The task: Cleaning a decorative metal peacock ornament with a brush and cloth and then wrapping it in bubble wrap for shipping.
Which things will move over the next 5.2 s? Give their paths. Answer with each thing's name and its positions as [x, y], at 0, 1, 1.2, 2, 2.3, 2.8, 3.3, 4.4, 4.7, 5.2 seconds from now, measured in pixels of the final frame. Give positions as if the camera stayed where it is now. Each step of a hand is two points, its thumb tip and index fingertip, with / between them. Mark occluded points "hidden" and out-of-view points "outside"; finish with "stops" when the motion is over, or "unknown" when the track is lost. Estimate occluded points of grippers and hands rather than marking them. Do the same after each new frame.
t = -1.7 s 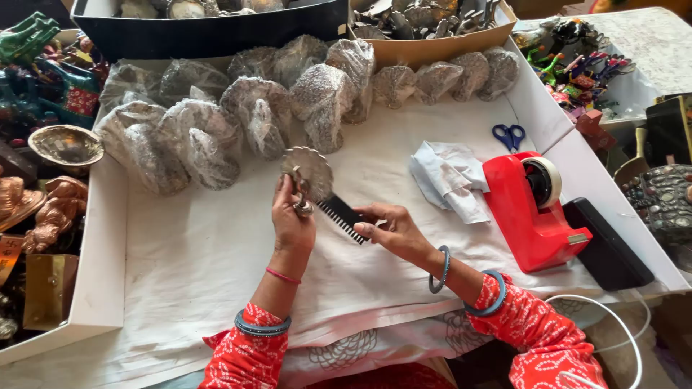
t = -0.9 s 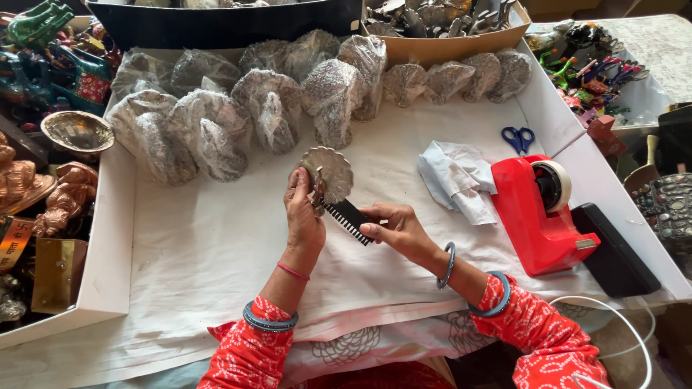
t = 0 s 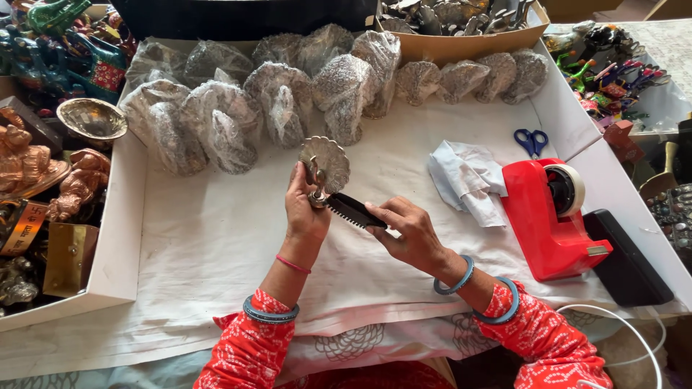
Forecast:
silver metal peacock ornament: [323, 169] [349, 185] [356, 190] [350, 169] [351, 168] [370, 204] [357, 186] [368, 211] [378, 213] [383, 176]
black hand brush: [355, 211] [367, 218] [368, 221] [381, 180] [394, 168] [382, 173] [385, 173] [377, 177] stops
left hand: [296, 167]/[304, 161] [325, 164]/[342, 149] [330, 167]/[344, 153] [340, 174]/[342, 165] [336, 171]/[342, 164] [358, 182]/[365, 180] [347, 175]/[343, 162] [351, 178]/[357, 179] [368, 188]/[374, 201] [363, 187]/[367, 198]
right hand: [369, 230]/[364, 203] [372, 224]/[369, 204] [370, 224]/[370, 210] [390, 197]/[392, 175] [399, 187]/[406, 164] [394, 189]/[396, 174] [394, 191]/[400, 177] [395, 204]/[390, 174] [392, 202]/[391, 172] [388, 200]/[393, 192]

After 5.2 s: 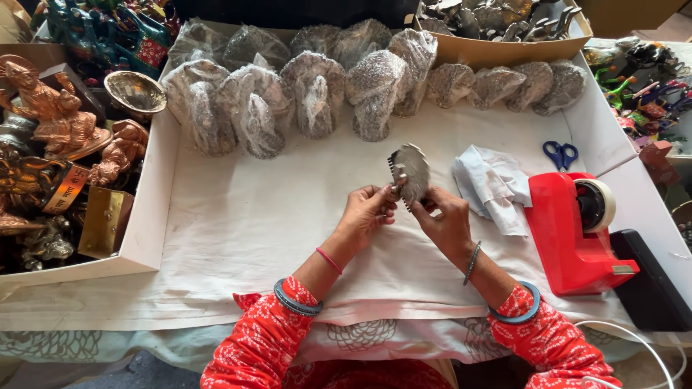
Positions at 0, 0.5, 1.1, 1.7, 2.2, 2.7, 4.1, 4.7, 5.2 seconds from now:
silver metal peacock ornament: [409, 176] [399, 155] [386, 148] [393, 152] [391, 151] [402, 155] [383, 183] [381, 174] [388, 178]
black hand brush: [400, 177] [408, 193] [430, 165] [436, 166] [407, 195] [406, 194] [418, 169] [412, 193] [416, 189]
left hand: [387, 185]/[389, 197] [382, 182]/[386, 188] [373, 174]/[379, 181] [371, 178]/[378, 185] [374, 176]/[382, 181] [384, 181]/[389, 187] [375, 175]/[390, 192] [384, 183]/[390, 192] [390, 186]/[397, 192]
right hand: [412, 201]/[418, 193] [409, 201]/[416, 181] [431, 182]/[442, 162] [430, 190]/[448, 168] [413, 206]/[416, 182] [414, 202]/[414, 182] [428, 183]/[429, 173] [409, 208]/[413, 189] [408, 206]/[413, 200]

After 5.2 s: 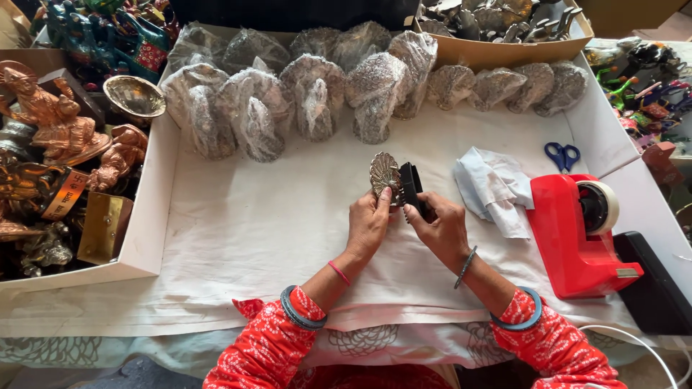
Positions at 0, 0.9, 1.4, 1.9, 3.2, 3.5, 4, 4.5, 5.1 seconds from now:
silver metal peacock ornament: [386, 179] [374, 172] [382, 173] [388, 174] [373, 170] [377, 180] [373, 184] [374, 188] [370, 184]
black hand brush: [414, 190] [405, 185] [435, 170] [421, 174] [407, 191] [422, 176] [414, 182] [411, 186] [399, 207]
left hand: [388, 188]/[396, 193] [370, 176]/[380, 185] [375, 180]/[376, 174] [380, 183]/[383, 182] [357, 166]/[368, 171] [355, 165]/[364, 173] [356, 163]/[365, 173] [357, 164]/[370, 176] [346, 162]/[361, 174]
right hand: [407, 207]/[412, 201] [422, 194]/[418, 175] [448, 179]/[451, 160] [431, 187]/[433, 165] [417, 207]/[417, 184] [430, 196]/[437, 172] [417, 203]/[429, 181] [413, 210]/[425, 187] [408, 220]/[411, 202]

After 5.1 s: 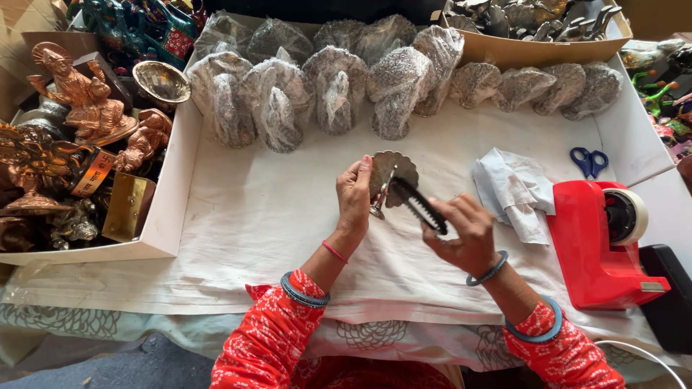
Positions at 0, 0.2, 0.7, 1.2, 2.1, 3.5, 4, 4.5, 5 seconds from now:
silver metal peacock ornament: [389, 180] [387, 180] [391, 182] [386, 163] [398, 170] [394, 175] [392, 173] [391, 182] [389, 181]
black hand brush: [418, 205] [421, 196] [429, 191] [420, 196] [419, 205] [424, 194] [420, 187] [424, 193] [441, 187]
left hand: [366, 157]/[381, 170] [364, 155]/[377, 169] [370, 158]/[382, 172] [377, 163]/[382, 171] [393, 180]/[386, 186] [388, 175]/[379, 184] [380, 168]/[383, 177] [375, 166]/[381, 176] [368, 162]/[375, 171]
right hand: [427, 219]/[430, 201] [430, 213]/[436, 193] [436, 206]/[442, 189] [427, 212]/[432, 197] [425, 227]/[433, 208] [438, 212]/[433, 191] [427, 207]/[429, 183] [436, 213]/[435, 186] [445, 205]/[454, 179]

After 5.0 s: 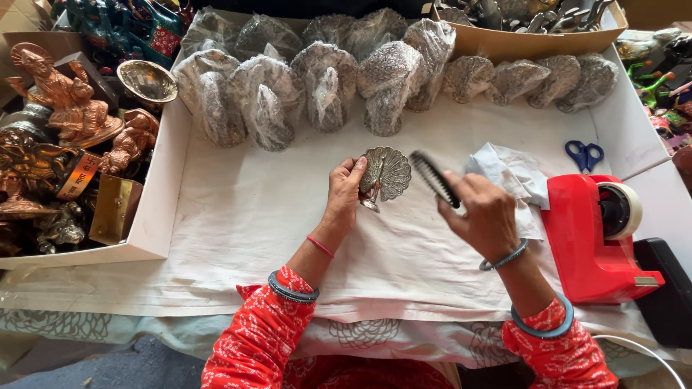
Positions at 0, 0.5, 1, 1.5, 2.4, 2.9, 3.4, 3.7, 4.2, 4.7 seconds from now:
silver metal peacock ornament: [384, 176] [386, 181] [383, 183] [386, 188] [403, 214] [404, 214] [382, 181] [381, 169] [386, 156] [386, 156]
black hand brush: [436, 180] [429, 181] [425, 195] [429, 197] [431, 186] [432, 187] [421, 181] [406, 201] [423, 187] [410, 196]
left hand: [362, 157]/[370, 165] [365, 157]/[374, 169] [363, 156]/[374, 166] [370, 161]/[380, 171] [396, 179]/[406, 190] [397, 179]/[405, 190] [361, 160]/[371, 168] [357, 159]/[366, 166] [369, 160]/[375, 162] [377, 172]/[374, 160]
right hand: [441, 199]/[448, 173] [434, 197]/[443, 181] [431, 212]/[432, 185] [434, 214]/[435, 186] [437, 198]/[440, 176] [436, 201]/[438, 179] [424, 201]/[431, 179] [410, 220]/[416, 198] [428, 205]/[433, 182] [415, 213]/[419, 190]

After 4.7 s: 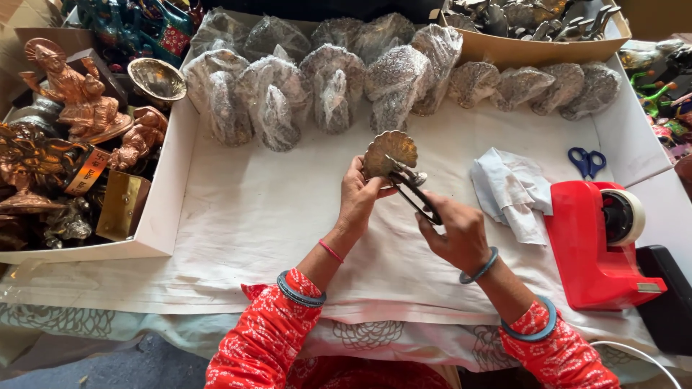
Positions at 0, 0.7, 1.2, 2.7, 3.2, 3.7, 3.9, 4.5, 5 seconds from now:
silver metal peacock ornament: [391, 158] [379, 158] [388, 173] [395, 167] [382, 162] [384, 166] [395, 175] [398, 176] [407, 196]
black hand brush: [415, 198] [443, 177] [433, 181] [442, 175] [433, 181] [454, 174] [446, 181] [441, 188] [490, 156]
left hand: [382, 174]/[379, 162] [362, 157]/[369, 156] [392, 178]/[393, 161] [392, 174]/[398, 164] [380, 167]/[386, 156] [383, 168]/[386, 158] [393, 179]/[402, 163] [395, 178]/[399, 166] [404, 184]/[409, 180]
right hand: [420, 215]/[424, 192] [445, 191]/[456, 168] [431, 198]/[444, 170] [442, 188]/[455, 162] [434, 197]/[444, 168] [456, 184]/[464, 161] [453, 190]/[451, 176] [453, 196]/[445, 180] [491, 164]/[504, 150]

